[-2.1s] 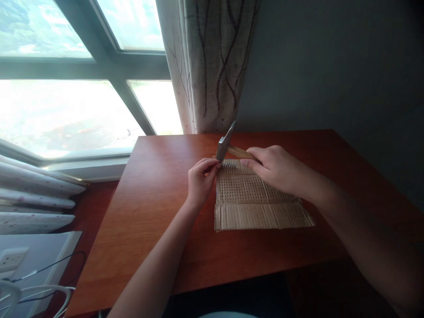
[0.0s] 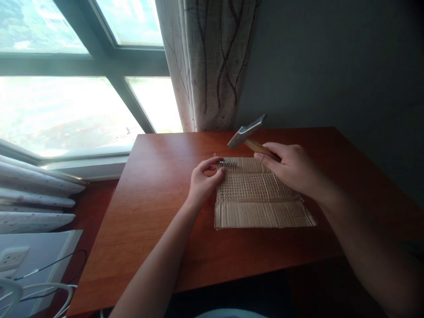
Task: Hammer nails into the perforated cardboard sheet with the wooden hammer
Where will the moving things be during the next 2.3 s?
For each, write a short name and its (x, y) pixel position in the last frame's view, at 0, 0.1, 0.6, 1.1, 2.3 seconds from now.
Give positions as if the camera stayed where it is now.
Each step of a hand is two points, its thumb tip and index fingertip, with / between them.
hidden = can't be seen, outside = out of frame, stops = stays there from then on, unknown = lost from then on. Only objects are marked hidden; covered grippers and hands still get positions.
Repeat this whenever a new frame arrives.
wooden-handled hammer: (265, 151) (285, 151) (313, 187) (312, 217) (312, 217)
right hand: (256, 156)/(263, 165) (273, 153)/(275, 158) (294, 175)/(291, 168) (283, 176)/(282, 169) (276, 169)/(274, 172)

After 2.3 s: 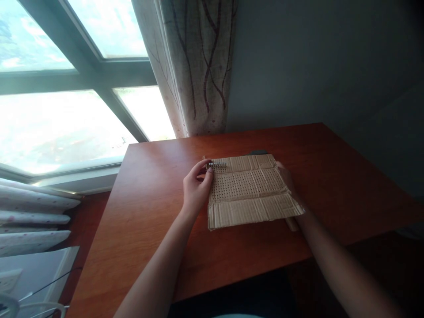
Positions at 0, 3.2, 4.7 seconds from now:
perforated cardboard sheet: (249, 190) (309, 163) (308, 163)
left hand: (212, 170)/(211, 162) (279, 157)/(271, 148) (216, 175)/(221, 181)
right hand: (268, 169)/(266, 171) (301, 170)/(305, 159) (212, 176)/(212, 194)

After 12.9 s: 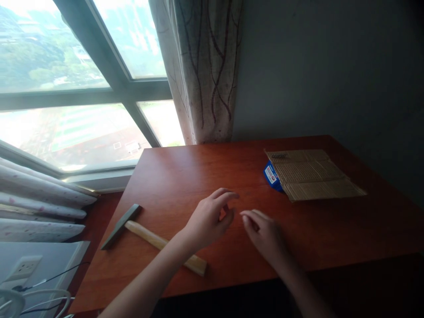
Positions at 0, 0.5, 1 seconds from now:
perforated cardboard sheet: (310, 174) (310, 173) (296, 173)
blue plastic container: (273, 177) (273, 176) (257, 169)
left hand: (234, 209)/(241, 201) (278, 170)/(268, 164) (265, 169)/(259, 159)

